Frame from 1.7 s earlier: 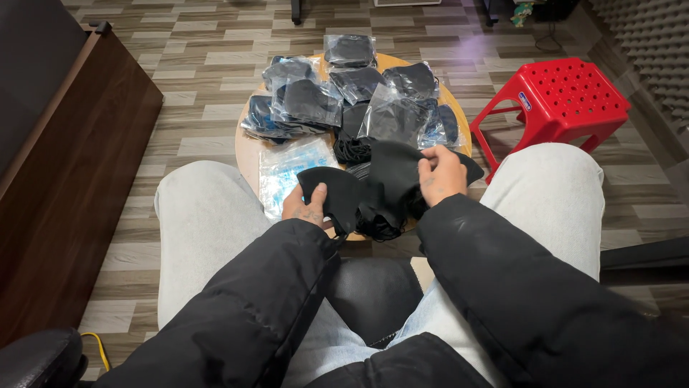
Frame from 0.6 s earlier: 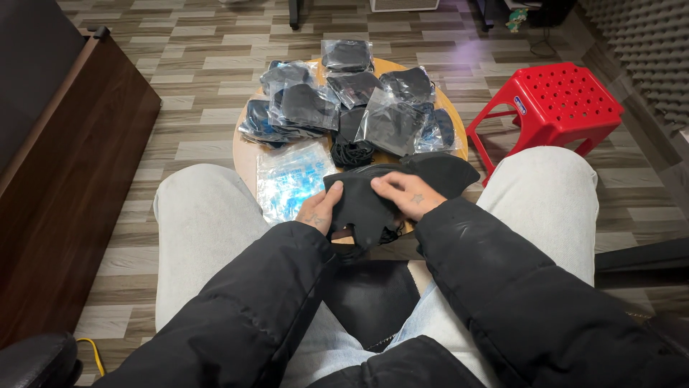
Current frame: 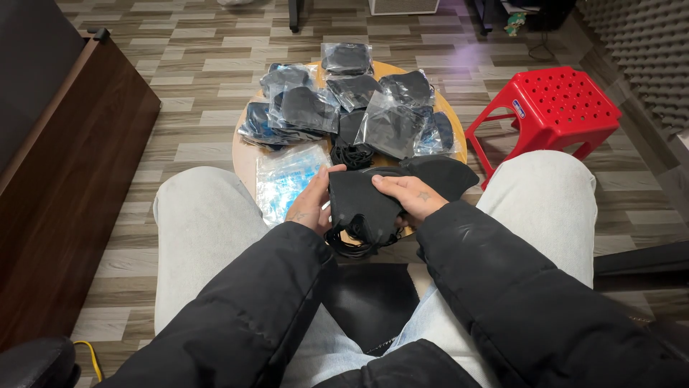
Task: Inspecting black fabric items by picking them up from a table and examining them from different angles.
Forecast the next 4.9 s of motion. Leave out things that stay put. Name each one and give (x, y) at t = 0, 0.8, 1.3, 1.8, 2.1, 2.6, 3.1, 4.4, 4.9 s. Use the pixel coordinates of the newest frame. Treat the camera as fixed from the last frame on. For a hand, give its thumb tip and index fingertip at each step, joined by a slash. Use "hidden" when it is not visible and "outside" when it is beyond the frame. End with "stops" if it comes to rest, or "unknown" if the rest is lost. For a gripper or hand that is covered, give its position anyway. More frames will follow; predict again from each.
stack of black face masks: (364, 202) (342, 205) (345, 205) (337, 204) (325, 195) (339, 186) (357, 203) (365, 203) (336, 198)
black face mask: hidden hidden (388, 192) (382, 199) (388, 204) (360, 213) (360, 203) hidden hidden
left hand: (324, 166)/(341, 162) (333, 193)/(322, 197) (336, 192)/(319, 195) (335, 190)/(320, 193) (311, 182)/(297, 186) (343, 183)/(340, 190) (346, 166)/(337, 190) (339, 172)/(345, 176) (324, 190)/(308, 192)
right hand: (373, 180)/(368, 194) (389, 210)/(387, 203) (388, 212)/(387, 203) (404, 185)/(409, 172) (419, 182)/(414, 182) (377, 192)/(384, 192) (378, 187)/(387, 186) (370, 176)/(373, 188) (381, 202)/(382, 202)

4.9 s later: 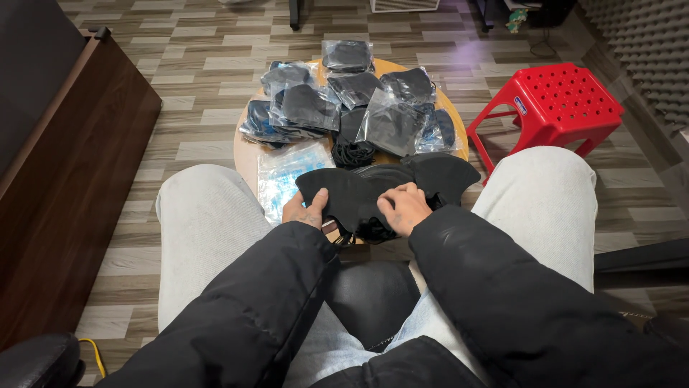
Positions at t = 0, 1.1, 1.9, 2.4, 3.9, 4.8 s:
stack of black face masks: (337, 196) (332, 194) (342, 193) (358, 200) (376, 200) (382, 196)
black face mask: (382, 191) (380, 200) (353, 198) (360, 200) hidden hidden
left hand: (325, 188)/(310, 190) (322, 185)/(301, 190) (337, 186)/(333, 182) (350, 160)/(339, 178) (351, 193)/(343, 187) (319, 212)/(297, 206)
right hand: (383, 200)/(383, 200) (394, 193)/(402, 192) (377, 187)/(385, 188) (379, 186)/(389, 180) (377, 165)/(381, 166) (380, 174)/(392, 175)

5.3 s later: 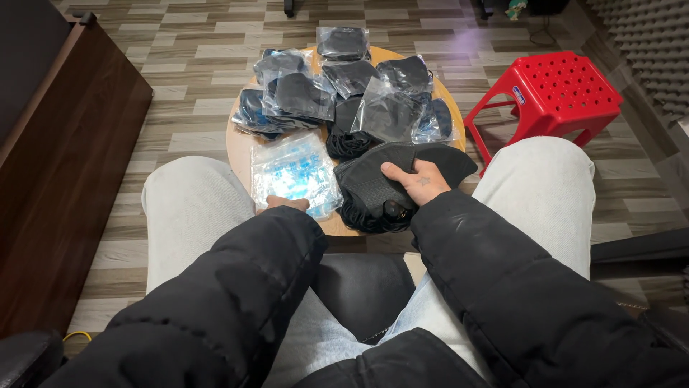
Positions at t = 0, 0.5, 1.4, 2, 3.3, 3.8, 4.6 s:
stack of black face masks: (377, 188) (377, 186) (376, 187) (377, 187) (410, 134) (406, 130) (397, 174)
clear plastic bag: (295, 175) (296, 175) (298, 165) (299, 168) (353, 181) (355, 191) (358, 197)
left hand: (300, 203)/(282, 196) (291, 187)/(286, 185) (269, 166)/(257, 150) (288, 181)/(277, 165) (355, 173)/(344, 171) (359, 181)/(348, 179) (364, 180)/(353, 164)
right hand: (378, 165)/(391, 167) (378, 165)/(390, 165) (380, 166)/(390, 168) (380, 166)/(391, 168) (392, 125)/(400, 121) (388, 127)/(395, 122) (392, 182)/(396, 181)

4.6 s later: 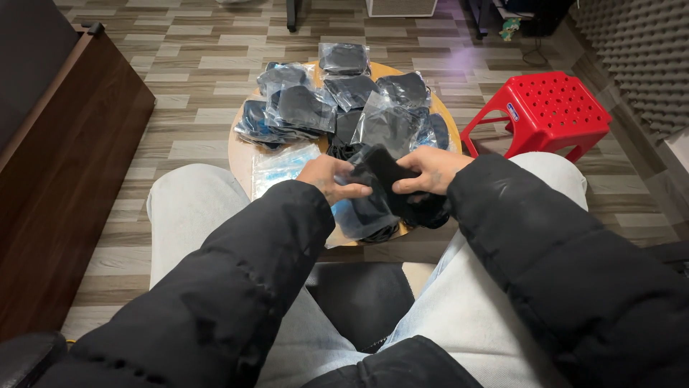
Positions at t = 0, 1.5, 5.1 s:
stack of black face masks: (396, 183) (368, 187) hidden
clear plastic bag: (358, 205) (373, 184) hidden
left hand: (364, 189)/(353, 173) (366, 168)/(352, 165) (350, 199)/(350, 199)
right hand: (392, 191)/(395, 190) (380, 183)/(389, 172) unknown

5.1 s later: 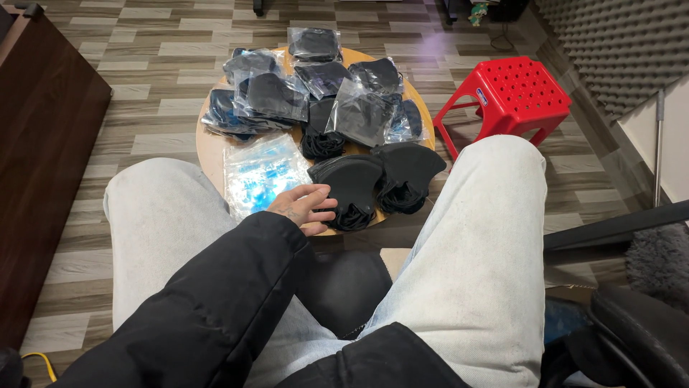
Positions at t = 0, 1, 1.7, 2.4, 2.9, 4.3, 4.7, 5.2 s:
black face mask: (350, 181) (350, 181) (350, 181) (347, 180) (353, 174) (324, 205) (319, 206) (316, 207)
left hand: (328, 190)/(328, 190) (301, 174)/(287, 207) (305, 172)/(300, 208) (317, 182)/(307, 212) (320, 176)/(307, 185) (313, 185)/(305, 191) (310, 185)/(299, 191) (308, 189)/(295, 193)

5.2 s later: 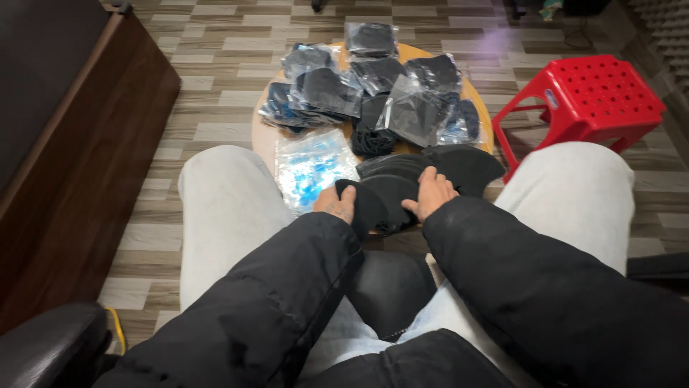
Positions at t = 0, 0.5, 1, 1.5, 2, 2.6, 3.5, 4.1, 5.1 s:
black face mask: (362, 205) (347, 200) (329, 185) (366, 195) (391, 197) (388, 194) (357, 196) (356, 199) (370, 197)
black face mask: (394, 181) (401, 182) (405, 182) (381, 198) (391, 197) (388, 194) hidden hidden hidden
black face mask: hidden hidden hidden hidden hidden hidden (395, 182) (396, 185) (385, 202)
left hand: (354, 187)/(340, 189) (333, 183)/(323, 187) (309, 174)/(300, 187) (354, 145)/(353, 175) (373, 154)/(374, 158) (355, 150)/(372, 155) (339, 180)/(332, 186) (340, 181)/(333, 187) (366, 156)/(362, 182)
right hand: (406, 203)/(424, 184) (432, 175)/(431, 172) (435, 170)/(436, 169) (406, 189)/(411, 189) (401, 171)/(400, 181) (402, 173)/(398, 180) (407, 208)/(403, 196) (421, 185)/(424, 175) (399, 185)/(404, 185)

